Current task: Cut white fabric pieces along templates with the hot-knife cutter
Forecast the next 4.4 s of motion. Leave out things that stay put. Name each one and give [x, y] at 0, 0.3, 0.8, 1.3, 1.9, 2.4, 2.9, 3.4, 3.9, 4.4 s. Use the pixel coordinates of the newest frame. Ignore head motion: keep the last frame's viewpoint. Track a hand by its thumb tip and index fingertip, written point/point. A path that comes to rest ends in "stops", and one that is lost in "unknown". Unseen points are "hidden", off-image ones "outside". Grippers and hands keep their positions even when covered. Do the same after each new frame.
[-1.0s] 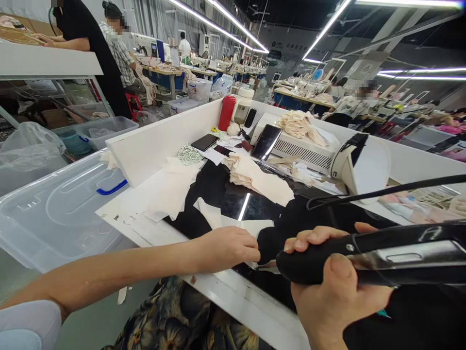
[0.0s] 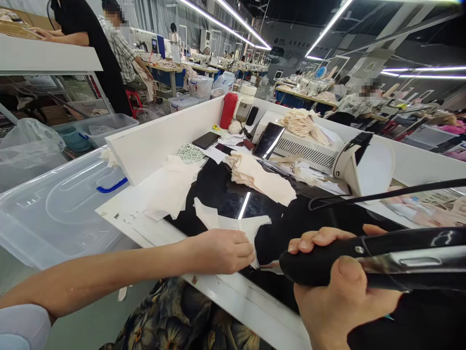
black hot-knife cutter: [379, 262] [382, 261] [374, 259] [376, 257] [380, 253] [379, 254] [378, 255] [377, 253] [375, 249] [372, 249]
right hand: [337, 246]/[370, 230] [337, 246]/[370, 230] [333, 243]/[367, 229] [334, 243]/[367, 227] [334, 238]/[367, 224] [336, 239]/[368, 224] [335, 240]/[369, 225] [335, 237]/[370, 223] [329, 232]/[366, 220] [327, 233]/[362, 220]

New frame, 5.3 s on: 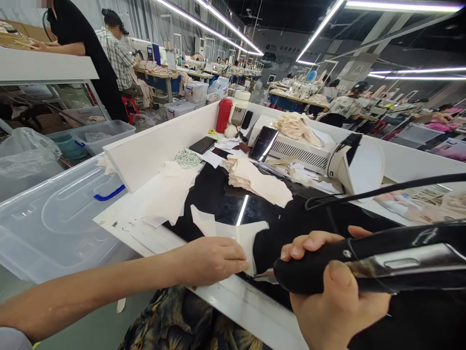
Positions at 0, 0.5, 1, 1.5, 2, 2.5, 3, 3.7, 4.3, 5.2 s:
black hot-knife cutter: [370, 262] [402, 229] [379, 223] [381, 222] [380, 222] [383, 229] [390, 236] [370, 223] [377, 225] [391, 234]
white fabric piece: [230, 231] [231, 268] [225, 263] [225, 263] [225, 263] [225, 265] [230, 266] [233, 269] stops
left hand: [238, 267]/[250, 269] [252, 263]/[260, 261] [256, 259]/[264, 251] [257, 257]/[265, 251] [257, 256]/[265, 251] [256, 257]/[266, 251] [249, 255]/[253, 254] stops
right hand: [327, 249]/[354, 230] [352, 217]/[382, 214] [331, 213]/[358, 210] [334, 211]/[361, 208] [333, 213]/[358, 209] [333, 219]/[361, 212] [337, 224]/[368, 217] [327, 213]/[356, 207] [335, 215]/[366, 210] [335, 223]/[368, 215]

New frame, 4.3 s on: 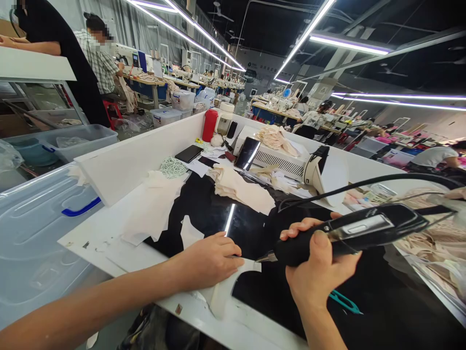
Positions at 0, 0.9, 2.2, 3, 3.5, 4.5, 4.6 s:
black hot-knife cutter: [348, 233] [360, 241] [371, 271] [361, 251] [341, 238] [335, 249] [334, 247]
white fabric piece: [221, 285] [221, 284] [213, 247] [211, 250] [211, 248] stops
left hand: [238, 266]/[243, 267] [238, 267]/[244, 266] [223, 267]/[228, 272] [237, 323]/[244, 277] [235, 321]/[244, 277] [224, 309]/[234, 275] [222, 312]/[234, 275]
right hand: [313, 225]/[338, 218] [313, 233]/[340, 224] [315, 253]/[352, 249] [316, 238]/[346, 232] [300, 229]/[326, 221] [287, 240]/[319, 234] [288, 238]/[318, 233]

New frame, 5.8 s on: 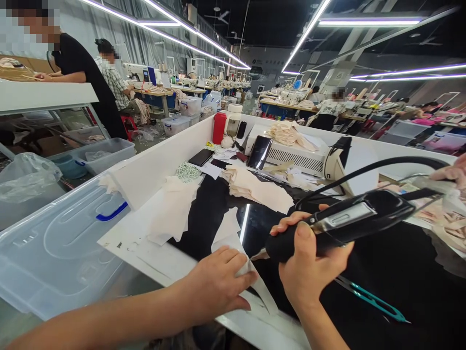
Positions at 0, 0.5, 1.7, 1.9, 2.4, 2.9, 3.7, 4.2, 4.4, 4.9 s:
black hot-knife cutter: [338, 223] [387, 242] [387, 260] [386, 254] [397, 259] [395, 259] [381, 252] [367, 242] [364, 236] [367, 254]
white fabric piece: [233, 247] [237, 259] [243, 254] [243, 255] [237, 253] [238, 249] [238, 247] [237, 245] [236, 244] [236, 260]
left hand: [249, 315]/[256, 276] [225, 253]/[236, 258] [235, 259]/[235, 252] [234, 259]/[233, 251] [263, 292]/[264, 299] [260, 285]/[267, 283] [257, 283]/[264, 283] [257, 282]/[266, 283] [259, 284]/[265, 283] [265, 321]/[268, 293]
right hand: [296, 218]/[321, 213] [337, 231]/[365, 220] [324, 252]/[350, 236] [328, 245]/[355, 231] [336, 250]/[362, 234] [336, 251]/[361, 235] [340, 243]/[364, 225] [323, 234]/[352, 221] [324, 230]/[349, 216] [320, 241]/[349, 227]

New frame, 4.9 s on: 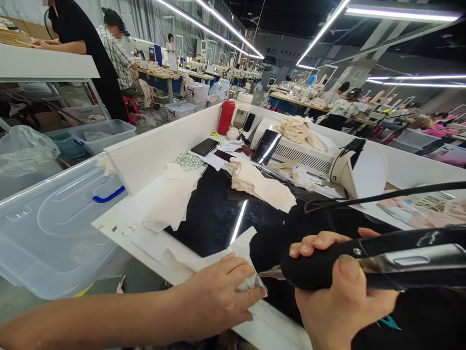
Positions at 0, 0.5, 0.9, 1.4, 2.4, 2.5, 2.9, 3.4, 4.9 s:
black hot-knife cutter: [379, 262] [383, 266] [379, 265] [370, 253] [375, 250] [375, 248] [370, 244] [370, 241] [334, 211]
white fabric piece: [232, 253] [245, 256] [244, 255] [243, 257] [240, 284] [235, 283] [231, 276] [232, 275] [236, 277]
left hand: [256, 314]/[262, 287] [250, 286]/[250, 275] [246, 289]/[250, 274] [245, 291]/[250, 275] [249, 278]/[251, 266] [249, 268]/[252, 262] [237, 261]/[244, 258] [234, 264]/[244, 262] [234, 263]/[245, 259]
right hand: [328, 244]/[361, 231] [334, 249]/[365, 237] [337, 251]/[364, 237] [331, 241]/[361, 227] [321, 236]/[353, 226] [321, 236]/[350, 227] [314, 236]/[345, 228] [316, 229]/[337, 227] [297, 203]/[314, 209]

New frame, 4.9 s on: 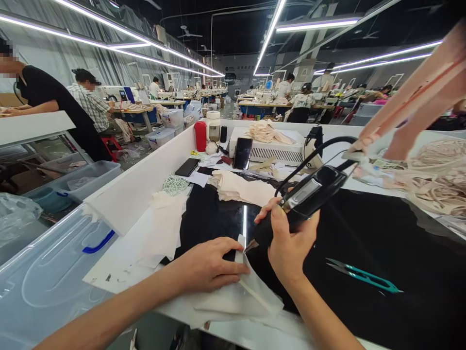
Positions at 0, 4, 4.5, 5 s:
black hot-knife cutter: [302, 202] [408, 210] stops
white fabric piece: [244, 294] outside outside outside
teal thread snips: [364, 277] hidden hidden [264, 327]
left hand: [239, 278]/[249, 271] [258, 349]/[259, 345] outside/[258, 346] outside/[258, 343]

